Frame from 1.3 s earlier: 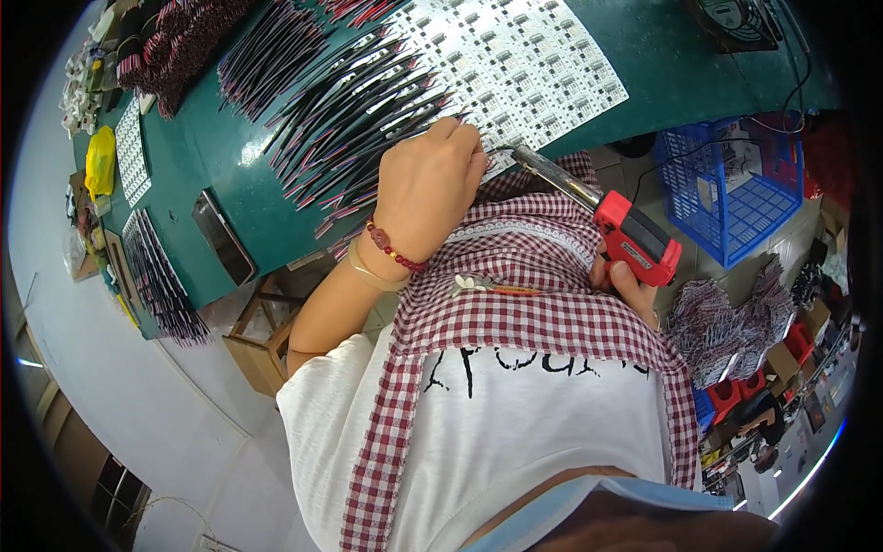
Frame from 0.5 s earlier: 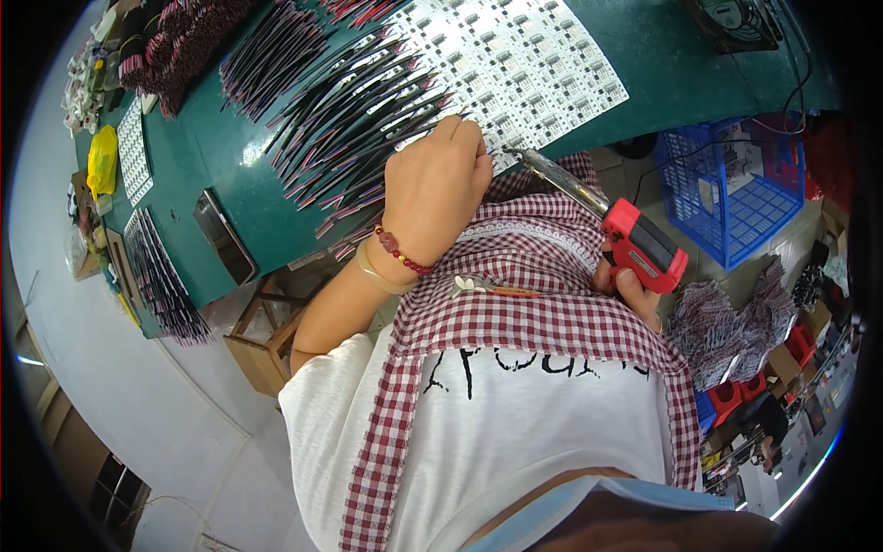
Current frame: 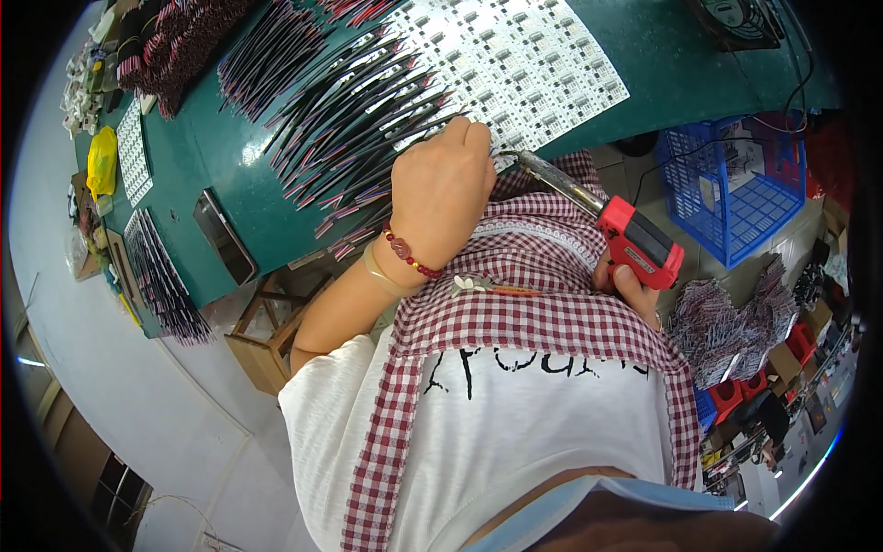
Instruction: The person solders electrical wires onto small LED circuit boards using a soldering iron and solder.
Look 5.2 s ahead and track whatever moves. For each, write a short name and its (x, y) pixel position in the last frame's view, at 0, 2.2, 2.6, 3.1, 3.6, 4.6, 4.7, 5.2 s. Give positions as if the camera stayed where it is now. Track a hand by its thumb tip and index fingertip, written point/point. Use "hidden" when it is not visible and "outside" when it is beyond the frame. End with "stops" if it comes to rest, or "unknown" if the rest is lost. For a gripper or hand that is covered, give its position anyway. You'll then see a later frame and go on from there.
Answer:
red soldering gun: (628, 239) (634, 244) (629, 241) (626, 234) (625, 237) (694, 168) (682, 139) (680, 130)
white LED circuit board panel with attached wires: (484, 76) (484, 76) (484, 76) (484, 76) (484, 76) (463, 82) (464, 94) (472, 91)
left hand: (485, 158)/(479, 155) (485, 154)/(479, 155) (482, 154)/(475, 155) (481, 159)/(472, 159) (482, 160)/(473, 161) (445, 203)/(439, 201) (448, 215)/(442, 212) outside
right hand: (614, 270)/(601, 249) (618, 272)/(604, 264) (616, 273)/(603, 256) (613, 267)/(602, 239) (609, 269)/(597, 248) (684, 196)/(653, 152) (675, 162)/(642, 109) (677, 149)/(653, 92)

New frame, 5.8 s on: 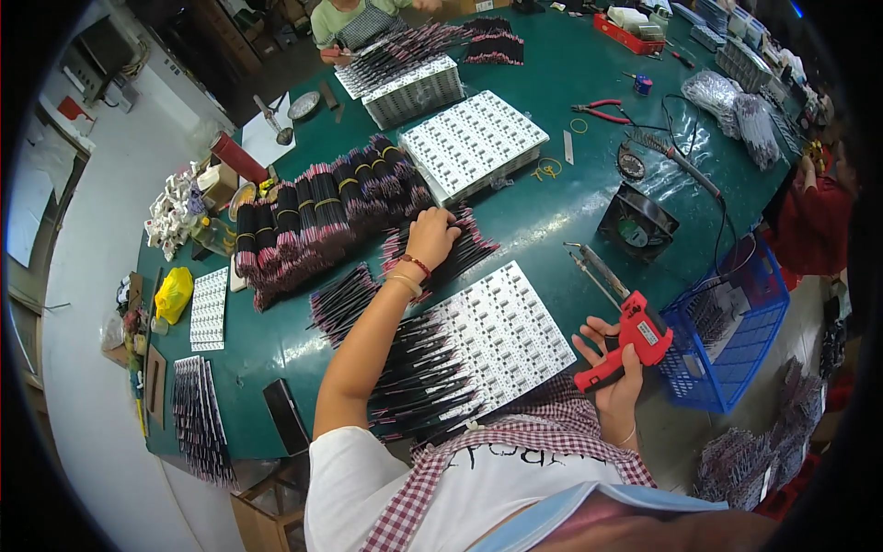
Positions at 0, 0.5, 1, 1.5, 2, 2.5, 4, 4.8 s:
red soldering gun: (636, 327) (648, 331) (653, 330) (635, 328) (576, 326) (550, 322) stops
handful of black wires with red tips: (441, 228) (433, 183) (412, 235) (412, 269) (436, 296) (441, 299) stops
left hand: (456, 230)/(448, 223) (440, 183)/(434, 183) (424, 232)/(425, 232) (434, 277)/(431, 276) (445, 303)/(438, 304) stops
right hand: (632, 344)/(610, 328) (644, 344)/(624, 331) (651, 340)/(629, 328) (642, 340)/(610, 328) (577, 343)/(560, 338) (545, 341)/(535, 338) (538, 343)/(534, 350) (538, 344)/(531, 345)

